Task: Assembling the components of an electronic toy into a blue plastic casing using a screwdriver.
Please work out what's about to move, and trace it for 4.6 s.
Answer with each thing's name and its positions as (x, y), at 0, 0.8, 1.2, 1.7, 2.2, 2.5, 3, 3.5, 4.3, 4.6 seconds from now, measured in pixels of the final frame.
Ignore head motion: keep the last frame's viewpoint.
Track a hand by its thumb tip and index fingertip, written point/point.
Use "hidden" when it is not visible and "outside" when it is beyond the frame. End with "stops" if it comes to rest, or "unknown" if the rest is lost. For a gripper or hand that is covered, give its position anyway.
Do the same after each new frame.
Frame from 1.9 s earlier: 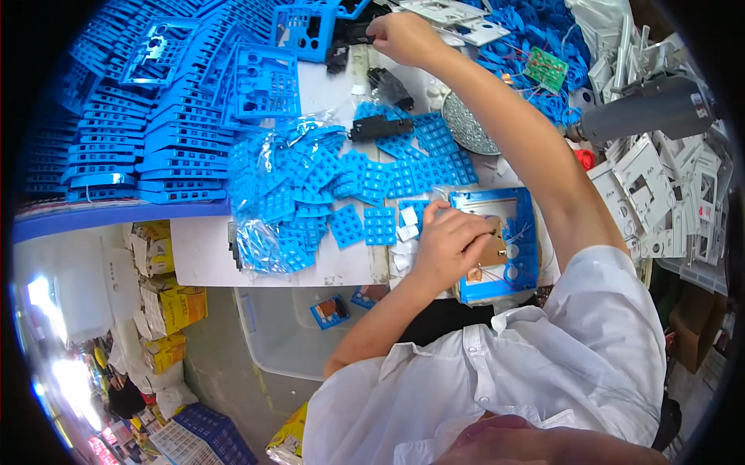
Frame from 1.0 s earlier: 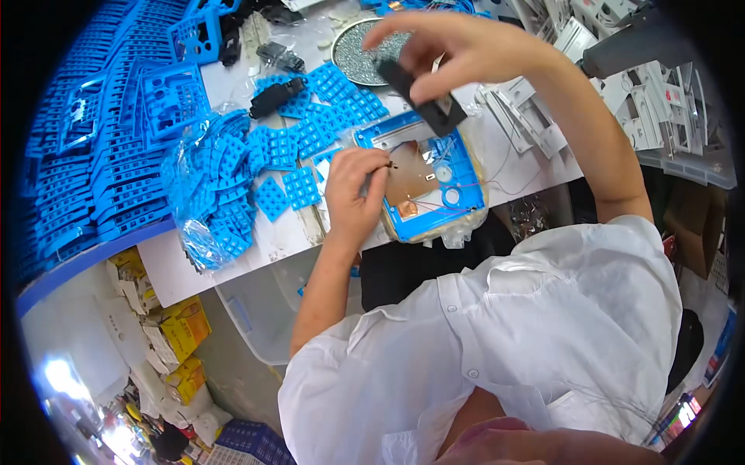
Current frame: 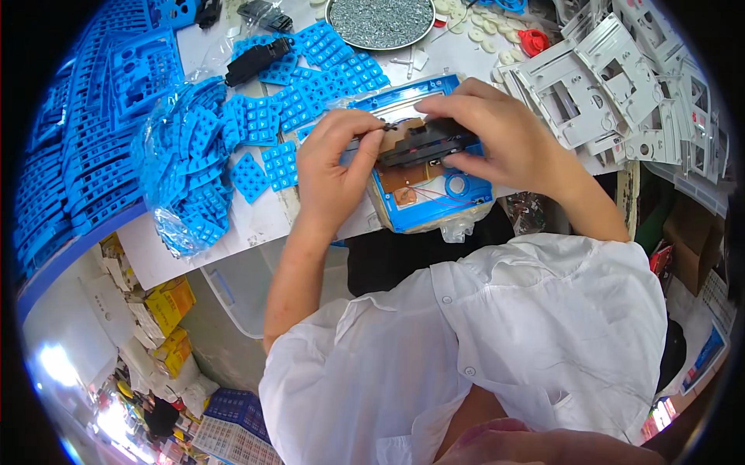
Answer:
black plastic module: (421, 142) (430, 153) (428, 155) (429, 161) (430, 165) (426, 167) (425, 163) (425, 156) (441, 150) (427, 158)
gray electric screwdriver: (644, 55) (644, 55) (644, 55) (644, 55) (644, 55) (644, 55) (644, 55) (632, 63) (570, 106) (554, 96)
small black wired switch: (389, 127) (418, 142) hidden hidden hidden hidden (418, 148) stops
left hand: (375, 134)/(377, 128) (393, 144)/(389, 135) (390, 141)/(392, 134) (399, 142)/(392, 140) (404, 138)/(393, 139) (405, 136)/(393, 136) (395, 18)/(385, 20) (399, 23)/(390, 14) (424, 164)/(420, 154) (418, 175)/(397, 145)
right hand: (455, 149)/(426, 105) (452, 163)/(417, 116) (451, 162)/(416, 116) (452, 168)/(418, 136) (452, 165)/(421, 138) (453, 164)/(421, 136) (451, 176)/(417, 126) unknown

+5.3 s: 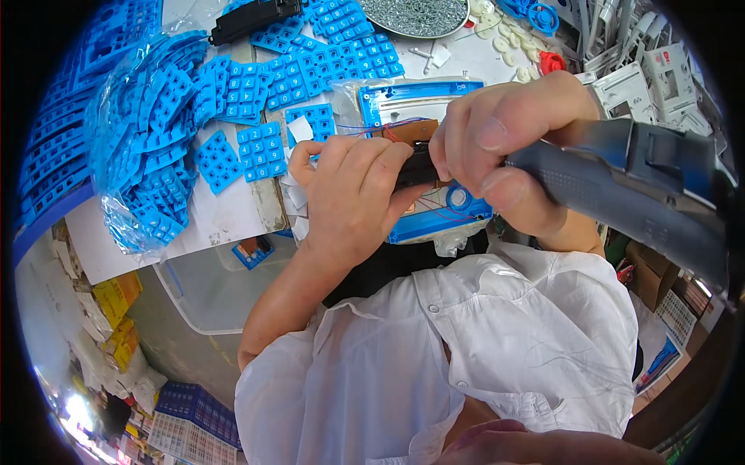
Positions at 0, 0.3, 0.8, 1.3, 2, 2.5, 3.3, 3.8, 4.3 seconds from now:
black plastic module: (417, 167) (417, 167) (434, 141) (428, 108) (426, 107) (437, 105) (495, 96) stops
gray electric screwdriver: (617, 186) (609, 205) (660, 103) (660, 103) (660, 103) (660, 103) (637, 52) hidden hidden
left hand: (419, 187)/(407, 153) (422, 188)/(407, 156) (419, 167)/(404, 130) (389, 124)/(372, 86) (399, 168)/(410, 111) (404, 145)/(412, 96) outside (465, 121)/(469, 116) (466, 124)/(472, 118)
right hand: (493, 214)/(497, 135) (440, 197)/(466, 151) (598, 153)/(648, 59) (460, 131)/(443, 90) (457, 118)/(436, 81) (556, 191)/(559, 112) (600, 15)/outside (709, 203)/(694, 128) (709, 210)/(694, 130)

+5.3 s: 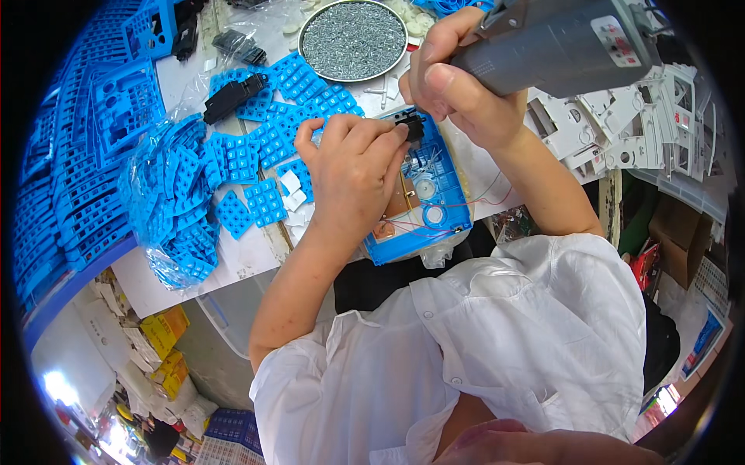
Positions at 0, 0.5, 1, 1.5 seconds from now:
gray electric screwdriver: (549, 50) (610, 72) (631, 91) (544, 41)
left hand: (403, 145)/(403, 134) (403, 126)/(401, 121) (410, 142)/(403, 138) (405, 146)/(402, 134)
right hand: (417, 79)/(426, 58) (497, 80)/(498, 41) (601, 111)/(564, 38) (407, 72)/(415, 49)

